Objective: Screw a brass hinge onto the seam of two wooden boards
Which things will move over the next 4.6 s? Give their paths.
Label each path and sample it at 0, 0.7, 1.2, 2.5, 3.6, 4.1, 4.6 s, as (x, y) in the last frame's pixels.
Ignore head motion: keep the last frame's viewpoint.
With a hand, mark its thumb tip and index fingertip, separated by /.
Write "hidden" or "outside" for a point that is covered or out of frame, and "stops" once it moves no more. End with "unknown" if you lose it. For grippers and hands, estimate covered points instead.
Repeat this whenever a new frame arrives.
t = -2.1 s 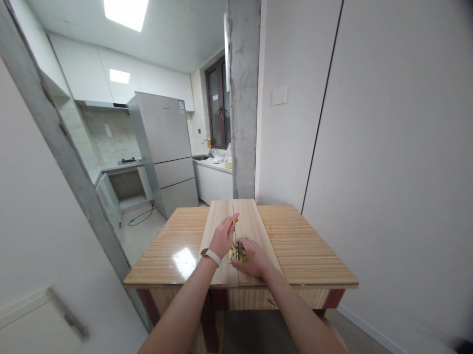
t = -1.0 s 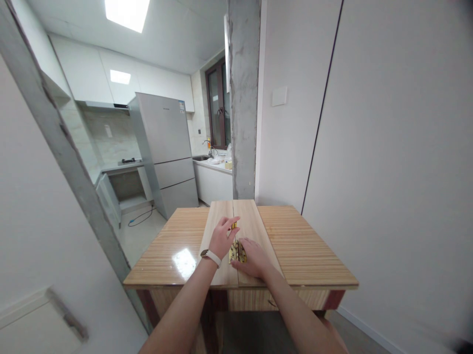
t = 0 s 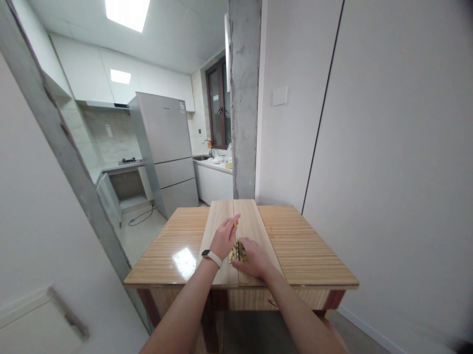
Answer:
yellow and black screwdriver: (235, 229) (234, 228) (234, 228) (238, 229) (252, 232) (247, 230) (246, 232)
left hand: (237, 227)/(242, 216) (236, 227)/(244, 215) (240, 227)/(239, 218) (231, 242)/(235, 235) (240, 257)/(235, 238) (242, 265)/(237, 241) (243, 264)/(238, 243)
right hand: (235, 263)/(237, 243) (235, 263)/(237, 243) (234, 264)/(237, 242) (241, 225)/(242, 227) (256, 228)/(257, 229) (249, 226)/(250, 228) (249, 224)/(250, 225)

